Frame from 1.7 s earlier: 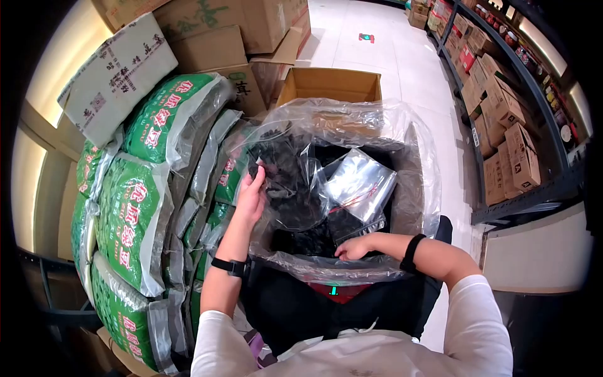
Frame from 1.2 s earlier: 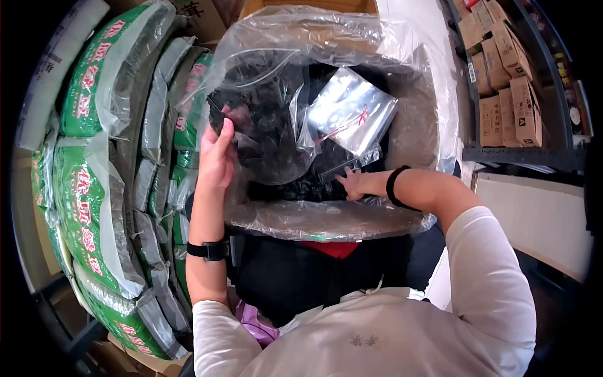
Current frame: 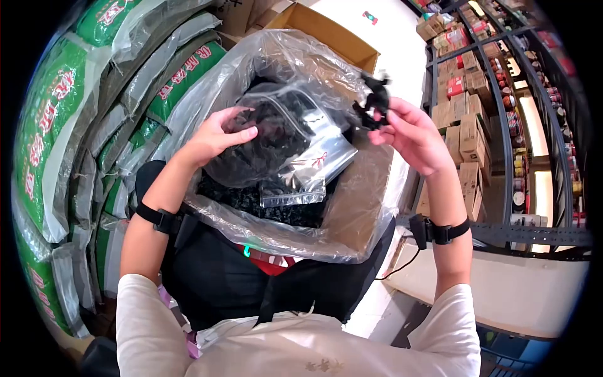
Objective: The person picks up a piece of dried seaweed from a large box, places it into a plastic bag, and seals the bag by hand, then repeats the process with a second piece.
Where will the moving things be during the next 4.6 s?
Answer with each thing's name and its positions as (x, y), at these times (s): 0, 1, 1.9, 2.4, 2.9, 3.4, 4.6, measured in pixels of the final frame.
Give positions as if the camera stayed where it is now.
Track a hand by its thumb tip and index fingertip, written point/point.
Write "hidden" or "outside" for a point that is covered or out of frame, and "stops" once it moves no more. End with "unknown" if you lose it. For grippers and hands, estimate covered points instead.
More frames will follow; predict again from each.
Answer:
clear zip bag of dried seaweed: (271, 135) (268, 144) (262, 147) (261, 157) (255, 153) (258, 152) (251, 155)
dried seaweed piece: (373, 102) (331, 100) (317, 131) (309, 143) (305, 134) (304, 127) (293, 130)
left hand: (258, 129)/(254, 111) (256, 139)/(261, 119) (257, 142)/(261, 122) (257, 139)/(265, 128) (248, 119)/(259, 129) (248, 118)/(261, 125) (250, 120)/(260, 132)
right hand: (393, 111)/(377, 101) (356, 100)/(348, 100) (345, 139)/(347, 132) (322, 145)/(327, 151) (321, 129)/(320, 132) (321, 124)/(319, 121) (291, 123)/(292, 116)

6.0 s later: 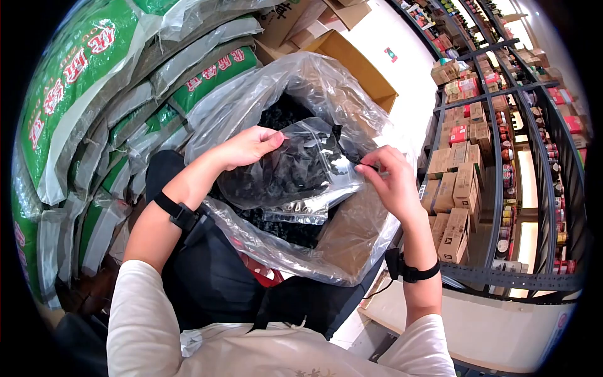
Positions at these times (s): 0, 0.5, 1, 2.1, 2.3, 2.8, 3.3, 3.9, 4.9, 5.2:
clear zip bag of dried seaweed: (285, 166) (285, 166) (286, 167) (285, 174) (282, 175) (281, 174) (281, 173) (279, 172) (277, 179) (278, 174)
dried seaweed piece: (342, 154) (343, 159) (349, 164) (335, 175) (332, 175) (326, 167) (326, 165) (321, 167) (297, 166) hidden
left hand: (284, 134)/(287, 145) (284, 135)/(286, 149) (285, 135)/(282, 151) (285, 144)/(291, 152) (286, 147)/(287, 158) (287, 141)/(289, 155) (285, 140)/(289, 152) (286, 138)/(290, 153) (289, 172)/(287, 161) (290, 162)/(288, 153)
right hand: (360, 167)/(367, 162) (363, 163)/(357, 158) (378, 163)/(371, 160) (350, 173)/(348, 178) (349, 167)/(346, 172) (334, 157)/(328, 157) (344, 153)/(336, 155) (331, 162)/(330, 155) (297, 165)/(309, 165) (324, 170)/(325, 156)

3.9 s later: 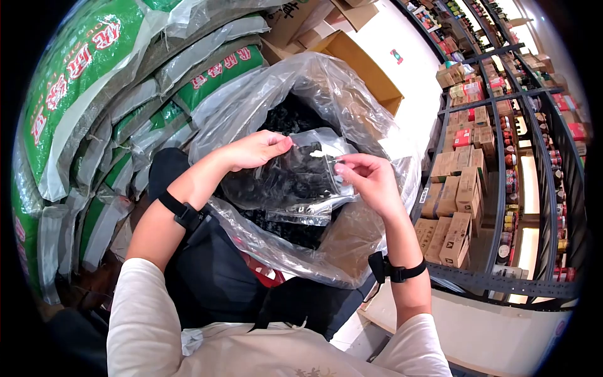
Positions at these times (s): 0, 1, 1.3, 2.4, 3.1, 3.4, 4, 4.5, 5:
clear zip bag of dried seaweed: (285, 173) (282, 180) (283, 175) (273, 180) (267, 180) (283, 174) (286, 162) stops
dried seaweed piece: (327, 170) (303, 167) hidden hidden hidden hidden hidden hidden hidden
left hand: (293, 140)/(295, 154) (295, 173)/(293, 162) (296, 164)/(294, 154) (296, 155)/(299, 158) (288, 157)/(291, 159) (289, 146)/(290, 147) (282, 129)/(280, 132) stops
right hand: (338, 165)/(336, 158) (303, 166)/(315, 167) (330, 172)/(331, 158) (294, 195)/(304, 179) (289, 194)/(287, 177) (331, 179)/(329, 184) (295, 238)/(299, 222) (293, 240)/(288, 225) (297, 232)/(284, 217)

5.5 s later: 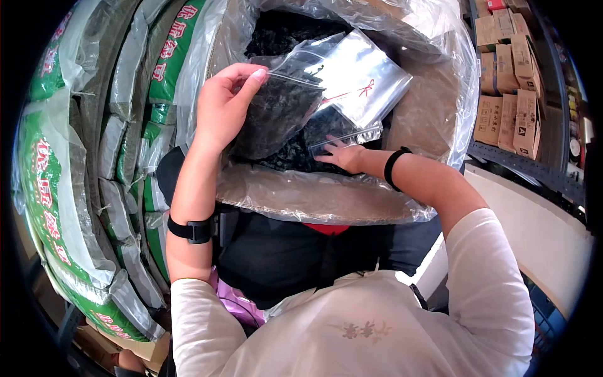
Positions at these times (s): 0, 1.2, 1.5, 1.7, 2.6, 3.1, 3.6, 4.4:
clear zip bag of dried seaweed: (275, 107) (273, 112) (273, 112) (269, 113) (272, 114) (270, 115) (269, 117) (273, 115)
long curly dried seaweed piece: hidden (376, 125) (397, 77) (396, 50) (396, 41) (347, 67) (368, 52) (336, 69)
left hand: (262, 71)/(265, 71) (264, 73)/(268, 71) (266, 77)/(271, 74) (266, 77)/(270, 74) (267, 77)/(270, 76) (270, 81)/(272, 77) (270, 81)/(272, 80) (273, 86)/(276, 82)
right hand: (342, 160)/(316, 156) (383, 134)/(377, 115) (418, 71)/(413, 50) (425, 47)/(418, 34) (422, 33)/(419, 20) (352, 63)/(356, 44) (383, 59)/(384, 36) (336, 64)/(340, 46)

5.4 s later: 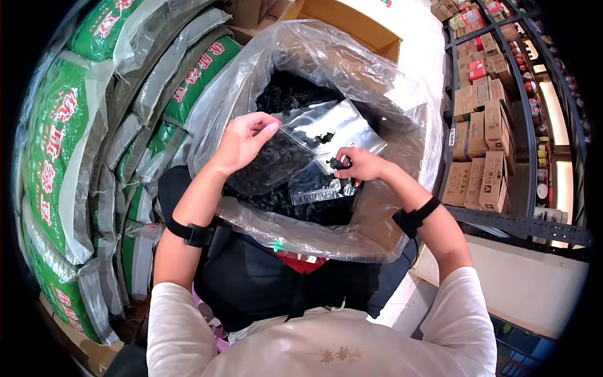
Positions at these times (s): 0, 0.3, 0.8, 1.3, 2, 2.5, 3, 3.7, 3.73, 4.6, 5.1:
long curly dried seaweed piece: (334, 158) (334, 142) (332, 137) (335, 133) (326, 128) (310, 139) hidden hidden hidden hidden hidden
small dried seaweed strip: hidden hidden hidden hidden hidden hidden hidden hidden hidden (309, 213) (339, 151)
right hand: (336, 174)/(338, 159) (342, 147)/(343, 137) (324, 141)/(326, 131) (358, 108)/(357, 105) (346, 112)/(345, 109) (318, 139)/(315, 135) (305, 155)/(305, 151) (340, 132)/(349, 135) (344, 138)/(352, 141) (316, 208)/(307, 204) (340, 118)/(341, 119)

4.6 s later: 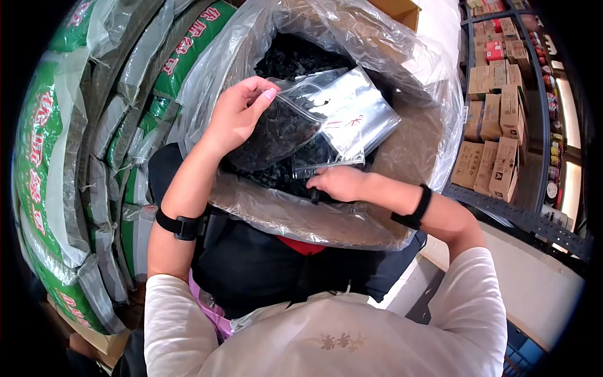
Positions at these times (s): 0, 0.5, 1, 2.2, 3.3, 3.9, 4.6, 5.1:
clear zip bag of dried seaweed: (274, 128) (275, 128) (270, 129) (333, 177) (407, 246) (413, 247) (403, 243) (407, 238)
small dried seaweed strip: (315, 192) (353, 129) hidden (359, 156) hidden hidden hidden hidden
left hand: (274, 91)/(276, 90) (277, 95)/(279, 94) (271, 93)/(274, 91) (329, 137)/(333, 130) (420, 214)/(420, 185) (422, 201)/(414, 185) (422, 205)/(414, 186) (426, 213)/(433, 200)
right hand: (322, 187)/(312, 182) (354, 90)/(356, 92) (340, 130)/(339, 124) (359, 171)/(363, 152) (438, 229)/(439, 211) (445, 241)/(461, 207) (438, 218)/(438, 205) (435, 204)/(437, 198)

